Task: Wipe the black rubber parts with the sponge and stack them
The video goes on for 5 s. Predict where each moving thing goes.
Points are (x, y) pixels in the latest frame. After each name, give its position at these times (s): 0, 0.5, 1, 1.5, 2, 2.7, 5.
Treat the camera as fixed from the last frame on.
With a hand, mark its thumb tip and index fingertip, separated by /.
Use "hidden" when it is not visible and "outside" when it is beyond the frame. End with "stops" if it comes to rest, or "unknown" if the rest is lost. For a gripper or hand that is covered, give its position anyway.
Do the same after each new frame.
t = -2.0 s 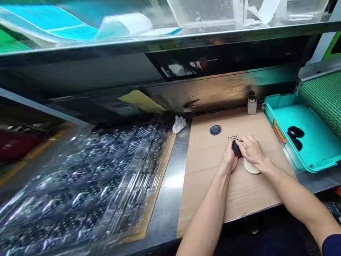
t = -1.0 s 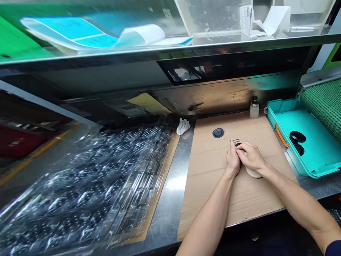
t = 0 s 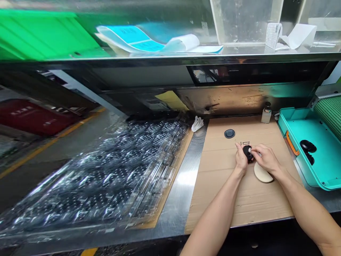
black oval rubber part: (247, 152) (237, 148) (240, 147) (245, 149) (245, 149) (243, 146) (218, 166)
beige half-round sponge: (263, 174) (263, 174) (256, 149) (248, 155) (247, 156) (259, 169) (259, 169)
small white cloth: (250, 150) (262, 148) (275, 153) (275, 153) (275, 153) (266, 149) hidden
left hand: (235, 143)/(251, 147) (228, 143)/(239, 143) (234, 140)/(242, 139) (242, 143)/(249, 143) (243, 144)/(250, 144) (253, 148)/(234, 132) (302, 134)/(286, 124)
right hand: (252, 153)/(248, 154) (263, 147)/(263, 148) (254, 154)/(253, 146) (250, 160)/(244, 155) (249, 159)/(245, 154) (260, 148)/(262, 143) (261, 146)/(260, 145)

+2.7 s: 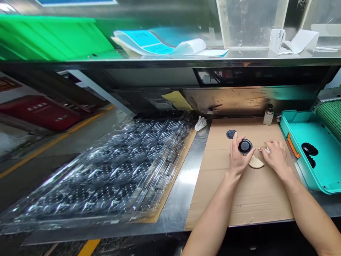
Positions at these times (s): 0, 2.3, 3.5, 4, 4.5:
black oval rubber part: (245, 146) (219, 165) stops
black oval rubber part: hidden (293, 134) (245, 150) (250, 156) (252, 157)
small white cloth: (267, 150) hidden hidden (260, 159) (259, 159)
left hand: (254, 149)/(237, 132) (304, 136)/(288, 126) (249, 147)/(251, 146) (248, 146)/(256, 152) (250, 147)/(257, 157)
right hand: (262, 148)/(264, 144) (263, 147)/(262, 147) (257, 146)/(254, 145) (255, 151)/(254, 152) (255, 152)/(254, 153)

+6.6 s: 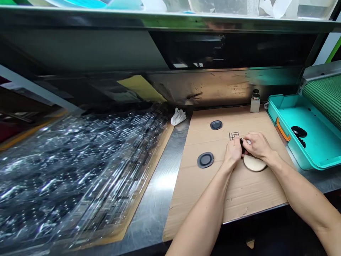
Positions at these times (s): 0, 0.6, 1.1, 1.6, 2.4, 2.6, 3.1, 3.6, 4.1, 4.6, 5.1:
black oval rubber part: (242, 146) (243, 148) (223, 138) (235, 137) (234, 138) (236, 139) (224, 137) (229, 137) (238, 140) (230, 140) (231, 138)
beige half-round sponge: (254, 163) (254, 163) (250, 164) (232, 145) (236, 137) (240, 136) (245, 140) (246, 142) (246, 142) (246, 142) (237, 139)
small white cloth: (248, 142) (254, 143) (260, 144) (260, 144) (260, 144) (260, 144) (254, 138) (249, 131) (245, 139) (257, 143) (270, 148)
left hand: (239, 137)/(245, 150) (241, 137)/(247, 149) (214, 132)/(227, 130) (228, 132)/(237, 129) (231, 134)/(238, 127) (235, 134)/(244, 130) (216, 135)/(225, 129) (221, 133)/(230, 128) (233, 133)/(241, 131) (222, 134)/(231, 129) (227, 133)/(233, 128)
right hand: (244, 142)/(243, 145) (245, 142)/(244, 146) (249, 166)/(251, 155) (236, 149)/(233, 144) (236, 140)/(236, 135) (240, 139)/(240, 134) (245, 139)/(247, 132) (251, 132)/(250, 131) (244, 141)/(241, 142) (252, 139)/(253, 136) (234, 143)/(236, 135)

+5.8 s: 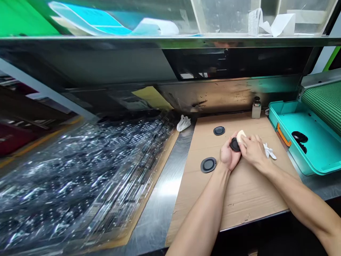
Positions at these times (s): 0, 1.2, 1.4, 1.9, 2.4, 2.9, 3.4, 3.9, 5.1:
black oval rubber part: (235, 145) (240, 148) (238, 147) (233, 145) (226, 141) (235, 138) (239, 143) hidden (246, 152)
beige half-round sponge: (241, 137) (244, 145) (244, 140) (247, 141) (247, 146) (248, 146) (251, 142) (254, 147) hidden
small white cloth: (269, 151) (269, 151) (269, 151) (269, 151) (269, 151) (269, 151) (269, 151) (264, 145) (253, 154)
left hand: (232, 138)/(238, 132) (236, 138)/(244, 135) (232, 139)/(240, 135) (226, 138)/(234, 134) (218, 138)/(226, 132) (239, 137)/(228, 134) (249, 146)/(235, 135) (236, 136)/(239, 138) (245, 140)/(249, 156)
right hand: (239, 147)/(239, 141) (245, 142)/(244, 141) (242, 142)/(244, 141) (247, 140)/(249, 140) (247, 143)/(248, 144) (249, 143)/(251, 144) (249, 142)/(252, 142) (263, 139)/(264, 143) (246, 147)/(248, 152)

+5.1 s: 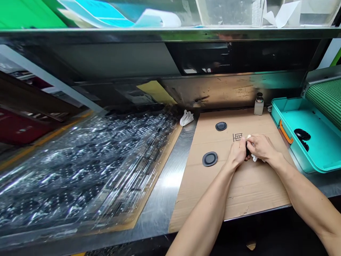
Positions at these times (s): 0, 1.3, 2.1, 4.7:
black oval rubber part: (247, 148) (235, 136) hidden (209, 161)
beige half-round sponge: hidden (253, 124) (239, 133) hidden
small white cloth: (253, 149) (268, 148) stops
left hand: (246, 136)/(250, 152) (250, 138)/(227, 123) (239, 131)/(241, 127) (253, 126)/(261, 126)
right hand: (248, 143)/(249, 148) (252, 126)/(255, 122) (243, 135)/(239, 132) (240, 151)/(242, 147)

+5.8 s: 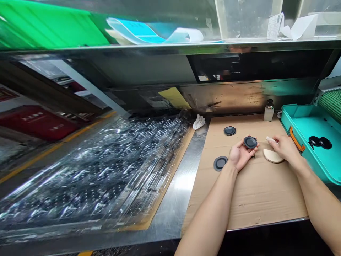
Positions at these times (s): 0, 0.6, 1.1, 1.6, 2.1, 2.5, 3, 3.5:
black oval rubber part: (250, 142) (252, 144) (252, 143) (253, 143) (252, 146) (245, 144) (250, 149) hidden
small white cloth: (271, 141) (248, 151) (250, 150) (253, 145) (258, 143) (269, 142) (263, 142) (261, 149)
left hand: (245, 139)/(250, 135) (248, 139)/(256, 137) (246, 139)/(254, 138) (248, 140)/(256, 139) (247, 140)/(254, 139) (237, 140)/(246, 136) (242, 138)/(254, 142) unknown
right hand: (268, 139)/(273, 145) (250, 152)/(248, 152) (253, 151)/(252, 151) (255, 145)/(253, 146) (259, 145)/(258, 146) (272, 143)/(271, 144) (261, 142)/(259, 142) (259, 148)/(259, 150)

